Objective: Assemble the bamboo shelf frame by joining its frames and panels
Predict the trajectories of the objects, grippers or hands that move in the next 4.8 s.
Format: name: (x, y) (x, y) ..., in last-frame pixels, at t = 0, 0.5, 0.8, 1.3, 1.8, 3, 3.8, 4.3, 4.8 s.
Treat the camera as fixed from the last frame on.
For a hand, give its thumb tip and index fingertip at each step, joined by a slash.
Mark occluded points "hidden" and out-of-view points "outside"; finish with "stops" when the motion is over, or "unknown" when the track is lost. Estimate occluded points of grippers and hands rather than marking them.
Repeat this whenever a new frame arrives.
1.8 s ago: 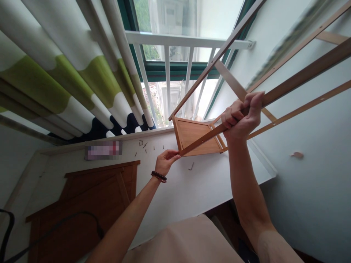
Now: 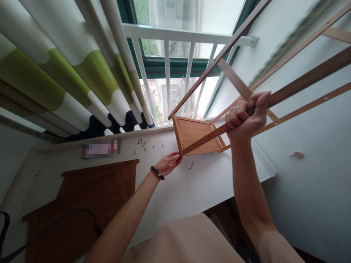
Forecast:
bamboo shelf frame: (275, 98) (276, 100) (278, 102) (280, 103) (281, 104) (281, 105) (279, 105) stops
metal hex key: (191, 166) (191, 166) (191, 166) (191, 166) (191, 166) (178, 170) (169, 157) (175, 156) (175, 157)
left hand: (179, 157)/(178, 153) (181, 158)/(179, 154) (180, 157)/(179, 154) (180, 166)/(181, 164) (183, 174)/(191, 172) (174, 171)/(178, 172) (168, 161)/(170, 159) (175, 160)/(177, 158) (175, 160)/(177, 158)
right hand: (274, 92)/(250, 107) (277, 94)/(252, 109) (279, 96)/(254, 109) (281, 97)/(256, 111) (281, 98)/(256, 111) (280, 99)/(258, 112) (278, 99)/(258, 112) stops

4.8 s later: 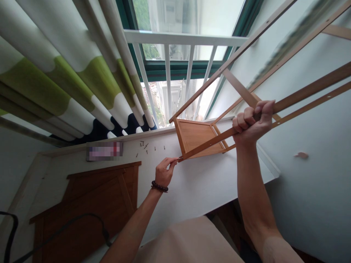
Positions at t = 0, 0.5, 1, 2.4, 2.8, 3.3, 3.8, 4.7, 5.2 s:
left hand: (177, 162)/(179, 160) (176, 161)/(180, 158) (179, 160)/(179, 154) (178, 163)/(182, 162) (179, 161)/(178, 157) (178, 161)/(180, 159) (177, 161)/(178, 159) (184, 156)/(182, 162) (187, 157)/(186, 161)

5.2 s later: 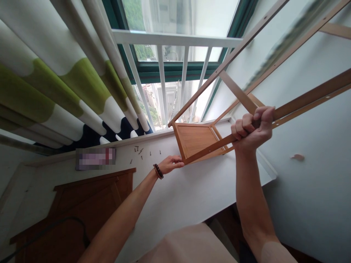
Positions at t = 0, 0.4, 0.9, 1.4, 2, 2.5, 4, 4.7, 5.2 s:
bamboo shelf frame: (279, 113) (280, 113) (267, 102) (267, 103) (269, 103) (268, 103) (272, 104) stops
metal hex key: hidden hidden hidden (175, 164) (180, 166) (179, 166) (179, 164) (182, 173) (185, 170)
left hand: (184, 164)/(183, 168) (184, 165)/(181, 167) (185, 166)/(183, 169) (174, 162)/(178, 164) (180, 166)/(182, 167) (180, 166)/(181, 166) (182, 168)/(183, 164) stops
right hand: (280, 107)/(258, 119) (282, 107)/(257, 118) (266, 99)/(245, 108) (265, 100)/(244, 110) (267, 102)/(246, 111) (269, 100)/(244, 109) (266, 104)/(244, 113) (264, 103)/(245, 114) (262, 103)/(244, 115)

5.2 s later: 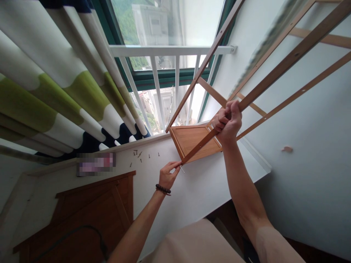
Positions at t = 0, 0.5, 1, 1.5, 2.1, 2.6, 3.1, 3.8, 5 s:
bamboo shelf frame: (246, 102) (247, 103) (245, 104) (241, 106) (240, 108) (234, 111) (240, 107) (222, 122) (220, 124)
bamboo shelf panel: (194, 141) (195, 139) (195, 140) (194, 140) (194, 141) (193, 146) (190, 150) stops
metal hex key: (182, 168) (181, 167) (180, 163) (178, 166) (174, 168) (169, 167) hidden hidden hidden
small metal screw: hidden hidden hidden (180, 165) (176, 168) (171, 166) hidden hidden (157, 179)
left hand: (180, 166)/(182, 163) (181, 164)/(183, 160) (181, 162)/(182, 162) (181, 165)/(182, 164) (175, 165)/(175, 165) (172, 166)/(171, 164) (175, 156)/(174, 152) (172, 175)/(173, 174) (157, 182)/(156, 181)
right hand: (239, 101)/(226, 112) (238, 103)/(225, 113) (235, 103)/(222, 113) (231, 107)/(221, 118) (231, 109)/(221, 121) (224, 113)/(216, 123) (230, 109)/(224, 120) (203, 130)/(201, 138) (185, 153)/(186, 158)

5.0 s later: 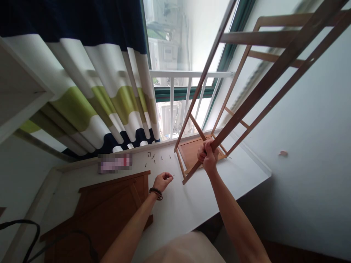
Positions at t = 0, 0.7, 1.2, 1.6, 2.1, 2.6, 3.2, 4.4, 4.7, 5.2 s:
bamboo shelf frame: (233, 122) (238, 120) (232, 115) (234, 115) (240, 120) (239, 121) (234, 121) (245, 121) (250, 121) (257, 118)
bamboo shelf panel: (196, 153) (196, 153) (196, 153) (196, 153) (196, 153) (196, 153) (196, 153) (201, 149) (205, 148) (208, 146)
small metal screw: (172, 176) (167, 174) (163, 173) stops
left hand: (172, 178)/(171, 179) (165, 176)/(166, 176) (159, 178)/(160, 169) (159, 178)/(162, 171) (175, 176)/(177, 172) (169, 168)/(169, 165) (182, 171)/(185, 166) (196, 168)/(190, 165) (200, 168)/(195, 160) (198, 147)/(199, 148)
right hand: (208, 142)/(206, 148) (218, 139)/(215, 146) (219, 131)/(217, 138) (219, 133)/(218, 140) (224, 134)/(221, 142) (224, 132)/(222, 139) (219, 129)/(217, 136) (231, 126)/(226, 132) (240, 124)/(233, 130) (247, 120)/(240, 126)

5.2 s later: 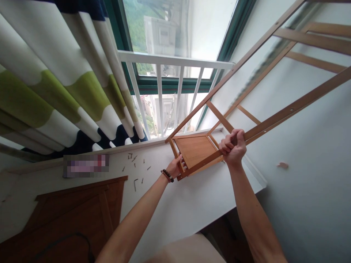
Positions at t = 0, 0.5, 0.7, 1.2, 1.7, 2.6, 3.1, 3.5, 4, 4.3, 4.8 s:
bamboo shelf frame: (258, 130) (257, 126) (255, 126) (255, 129) (259, 126) (259, 125) (254, 121) (253, 120) (257, 121) (256, 123) (247, 128)
bamboo shelf panel: (197, 152) (198, 152) (197, 152) (196, 152) (194, 155) (193, 155) (192, 154) (194, 154) (194, 153) (193, 156) (191, 155)
left hand: (183, 155)/(186, 155) (186, 158)/(186, 158) (185, 159)/(187, 158) (187, 159)/(186, 159) (184, 160)/(184, 158) (174, 158)/(176, 155) (172, 156)/(173, 153) (175, 155)/(177, 152) (174, 157)/(176, 151) stops
right hand: (244, 131)/(234, 138) (243, 129)/(234, 136) (241, 129)/(232, 136) (245, 130)/(237, 137) (250, 127)/(238, 134) (251, 125)/(239, 133) (244, 120)/(233, 127) (238, 121)/(233, 113) (242, 126)/(234, 117) (243, 125)/(238, 119) (223, 141)/(216, 145)

